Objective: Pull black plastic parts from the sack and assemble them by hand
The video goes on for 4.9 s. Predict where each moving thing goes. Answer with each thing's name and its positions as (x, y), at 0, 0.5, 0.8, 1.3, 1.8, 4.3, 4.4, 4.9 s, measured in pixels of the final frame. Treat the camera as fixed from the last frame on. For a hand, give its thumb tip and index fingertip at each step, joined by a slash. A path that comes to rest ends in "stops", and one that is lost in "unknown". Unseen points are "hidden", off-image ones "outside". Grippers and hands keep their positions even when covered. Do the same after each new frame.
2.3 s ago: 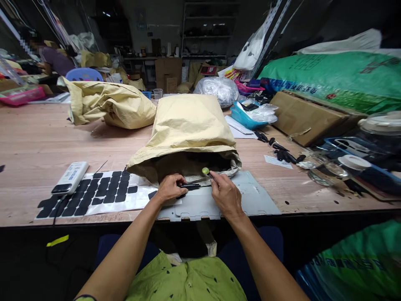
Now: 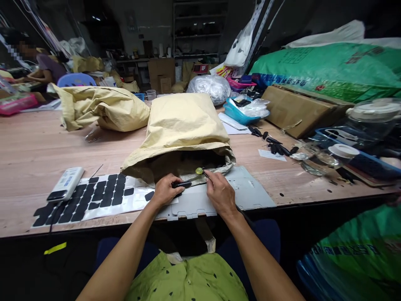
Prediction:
small hammer with yellow-green head and black handle: (201, 171) (189, 180) (184, 182) (196, 176) (202, 171) (203, 169) (202, 170) (209, 168)
black plastic part: hidden hidden hidden hidden hidden hidden (178, 174) (185, 187)
right hand: (208, 179)/(203, 170) (195, 188)/(189, 179) (192, 190)/(186, 180) (201, 184)/(195, 175) (211, 177)/(206, 170) (210, 177)/(206, 169) (210, 177)/(206, 169) (213, 176)/(209, 169)

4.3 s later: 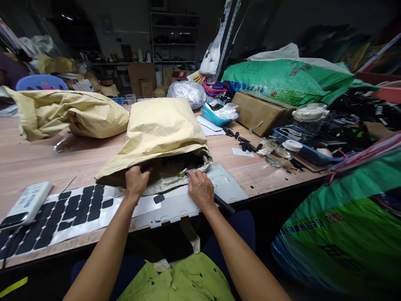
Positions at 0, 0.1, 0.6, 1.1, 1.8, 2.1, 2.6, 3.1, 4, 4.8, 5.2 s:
small hammer with yellow-green head and black handle: (184, 172) (184, 173) (189, 171) (175, 185) (182, 179) (184, 171) (183, 171) (185, 171) (183, 171) (176, 177) (161, 187)
black plastic part: hidden (160, 179) (168, 192) (169, 192) (169, 192) (169, 193) (172, 239) hidden hidden hidden hidden
right hand: (191, 179)/(188, 172) (191, 179)/(188, 171) (194, 178)/(190, 171) (181, 195)/(174, 186) (189, 186)/(183, 178) (193, 175)/(187, 169) (192, 177)/(186, 170) (192, 177)/(187, 170) (192, 177)/(187, 170) (182, 184)/(176, 176) (170, 192)/(163, 184)

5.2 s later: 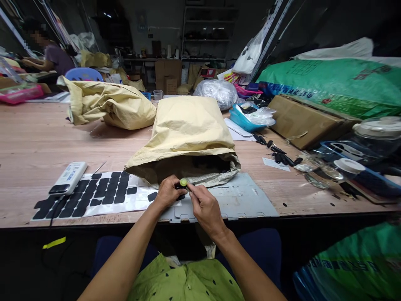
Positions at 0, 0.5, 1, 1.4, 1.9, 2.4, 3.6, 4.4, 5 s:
small hammer with yellow-green head and black handle: (185, 184) (193, 183) (207, 174) (207, 173) (206, 174) (208, 172) (209, 176) (198, 189) (204, 173)
black plastic part: (179, 186) (185, 187) (185, 187) (193, 197) hidden hidden hidden hidden hidden
black plastic part: hidden hidden hidden hidden hidden hidden (186, 193) (185, 193) (182, 183)
left hand: (186, 190)/(185, 188) (186, 190)/(185, 187) (182, 191)/(185, 186) (190, 197)/(190, 200) (188, 253)/(189, 247) unknown
right hand: (194, 191)/(186, 181) (201, 190)/(194, 181) (217, 181)/(211, 173) (216, 182)/(211, 174) (215, 181)/(211, 173) (215, 182)/(211, 173) (212, 187)/(209, 177) (202, 202)/(196, 190) (213, 179)/(210, 173)

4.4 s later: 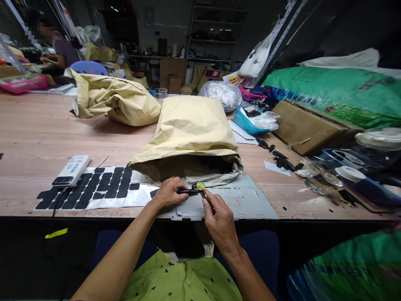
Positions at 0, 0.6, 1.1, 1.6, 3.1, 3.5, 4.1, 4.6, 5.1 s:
small hammer with yellow-green head and black handle: (202, 188) (207, 173) (208, 173) (207, 173) (207, 173) (208, 172) (210, 172) (198, 183) (202, 185)
black plastic part: (187, 191) (186, 181) (184, 181) (187, 183) hidden hidden hidden hidden hidden
left hand: (187, 194)/(189, 191) (182, 179)/(182, 191) (181, 178)/(181, 192) (185, 182)/(181, 193) unknown
right hand: (205, 200)/(200, 189) (215, 179)/(212, 173) (215, 180)/(212, 174) (215, 180)/(212, 174) (214, 180)/(212, 174) (214, 180)/(212, 174) (218, 180)/(214, 175) (203, 195)/(198, 182) (207, 195)/(202, 184)

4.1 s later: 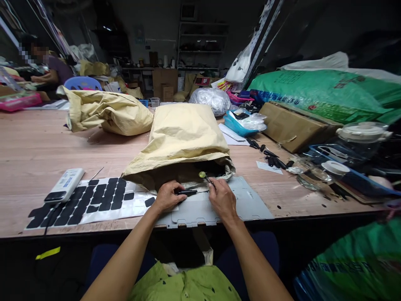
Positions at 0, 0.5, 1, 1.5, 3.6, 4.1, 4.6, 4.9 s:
small hammer with yellow-green head and black handle: (204, 176) (191, 188) (195, 190) (206, 176) stops
right hand: (211, 184)/(207, 179) (196, 200)/(191, 188) (200, 200)/(195, 189) (213, 184)/(209, 176) stops

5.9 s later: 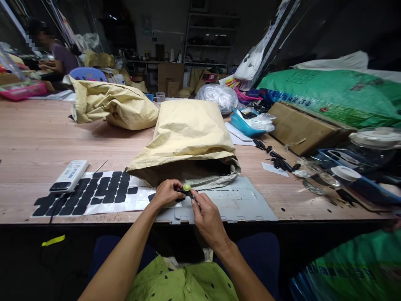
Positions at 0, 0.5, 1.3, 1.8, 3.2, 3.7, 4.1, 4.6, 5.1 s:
small hammer with yellow-green head and black handle: (188, 189) (196, 191) (204, 177) (205, 176) (205, 176) (206, 176) (205, 176) (226, 177) (246, 177)
left hand: (184, 195)/(184, 191) (184, 195)/(184, 190) (183, 183)/(179, 194) (183, 181)/(178, 194) unknown
right hand: (194, 200)/(189, 187) (201, 201)/(196, 190) (214, 186)/(209, 177) (214, 186)/(209, 177) (213, 186)/(209, 177) (213, 187)/(209, 177) (213, 186)/(209, 177) (236, 187)/(230, 178) (236, 176)/(244, 167)

